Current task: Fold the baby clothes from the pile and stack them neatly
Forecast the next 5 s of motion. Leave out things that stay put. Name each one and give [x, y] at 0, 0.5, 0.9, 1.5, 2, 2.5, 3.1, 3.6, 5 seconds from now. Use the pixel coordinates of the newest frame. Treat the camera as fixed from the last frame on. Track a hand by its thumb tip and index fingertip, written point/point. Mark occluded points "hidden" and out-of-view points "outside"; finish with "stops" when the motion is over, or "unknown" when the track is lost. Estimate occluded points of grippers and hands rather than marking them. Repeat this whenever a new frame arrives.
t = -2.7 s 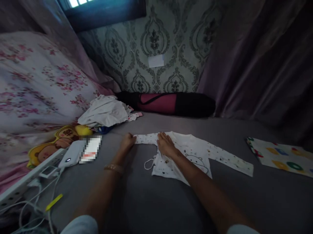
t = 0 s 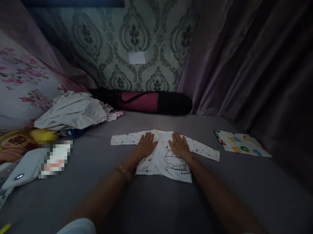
left hand: [157, 142]/[153, 135] [140, 141]/[133, 135] [128, 140]/[120, 135] [159, 162]/[160, 149] [160, 174]/[161, 156] [157, 175]/[160, 159] [175, 159]/[177, 152] [191, 129]/[193, 138] [165, 136]/[163, 134]
right hand: [169, 142]/[172, 135] [181, 143]/[186, 138] [196, 146]/[204, 141] [170, 161]/[165, 149] [168, 174]/[161, 160] [172, 184]/[164, 172] [214, 153]/[216, 154] [205, 138]/[204, 139] unknown

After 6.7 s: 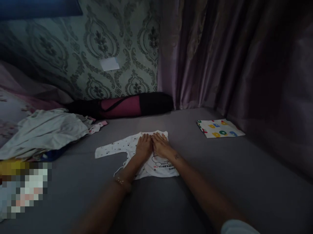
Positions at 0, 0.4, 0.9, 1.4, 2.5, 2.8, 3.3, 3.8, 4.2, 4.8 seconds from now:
left hand: [150, 143]/[151, 137] [151, 144]/[148, 138] [151, 144]/[142, 138] [151, 144]/[142, 138] [101, 152]/[97, 154] [100, 151]/[96, 153] unknown
right hand: [154, 143]/[153, 136] [154, 145]/[155, 137] [159, 143]/[163, 134] [159, 143]/[165, 135] [126, 146]/[130, 139] [126, 146]/[130, 139] [126, 147]/[130, 139] [127, 144]/[129, 138] [152, 133]/[146, 136] [151, 137]/[151, 137]

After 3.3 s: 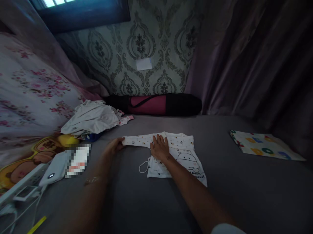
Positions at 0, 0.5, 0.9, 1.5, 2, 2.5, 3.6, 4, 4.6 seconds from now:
right hand: [151, 143]/[154, 136] [153, 141]/[154, 135] [179, 135]/[171, 136] [177, 139]/[177, 139] [183, 143]/[181, 136] [165, 145]/[165, 138] [181, 152]/[179, 142] [177, 169]/[173, 156] [188, 206]/[178, 184]

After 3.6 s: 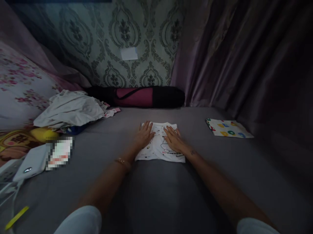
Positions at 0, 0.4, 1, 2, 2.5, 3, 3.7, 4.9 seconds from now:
white patterned baby shirt: [159, 142] [159, 142] [159, 142] [159, 141] [159, 140] [160, 132] [159, 129] [159, 128]
left hand: [154, 133]/[153, 125] [158, 151]/[158, 141] [147, 162]/[151, 153] [138, 158]/[144, 155] [142, 151]/[146, 149] [145, 129]/[148, 129] [146, 122]/[146, 120] [142, 124]/[143, 124]
right hand: [165, 137]/[164, 129] [162, 151]/[158, 141] [169, 176]/[162, 162] [186, 161]/[176, 159] [181, 152]/[175, 152] [177, 131]/[174, 130] [175, 124]/[173, 123] [177, 122]/[176, 121]

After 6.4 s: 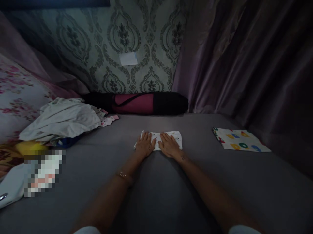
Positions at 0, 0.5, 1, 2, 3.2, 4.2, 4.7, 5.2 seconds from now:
left hand: [155, 140]/[151, 134] [148, 140]/[146, 135] [139, 139]/[137, 135] [141, 144]/[142, 138] [130, 140]/[132, 138] [123, 137]/[124, 138] [147, 127]/[148, 126] [144, 138]/[140, 140]
right hand: [160, 142]/[161, 135] [169, 141]/[170, 134] [170, 137]/[170, 131] [156, 143]/[156, 136] [140, 137]/[143, 131] [184, 131]/[183, 130] [182, 137]/[180, 139] [176, 140]/[177, 142]

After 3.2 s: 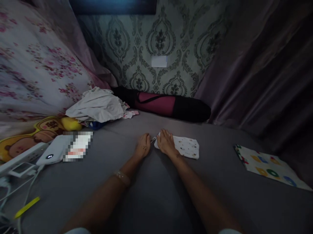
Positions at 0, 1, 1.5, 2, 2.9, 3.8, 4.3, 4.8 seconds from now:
white patterned baby shirt: [176, 146] [177, 145] [179, 145] [177, 145] [178, 167] stops
left hand: [148, 137]/[150, 135] [143, 132]/[143, 133] [167, 128]/[167, 127] [160, 137]/[156, 139] [157, 156]/[153, 159] [177, 169]/[176, 158] [180, 171]/[178, 160] [178, 170]/[177, 159]
right hand: [158, 136]/[161, 130] [203, 140]/[201, 139] [200, 145]/[196, 148] [192, 148]/[193, 150] [197, 173]/[198, 170] [180, 174]/[176, 162] [204, 171]/[205, 181] [196, 168]/[196, 167]

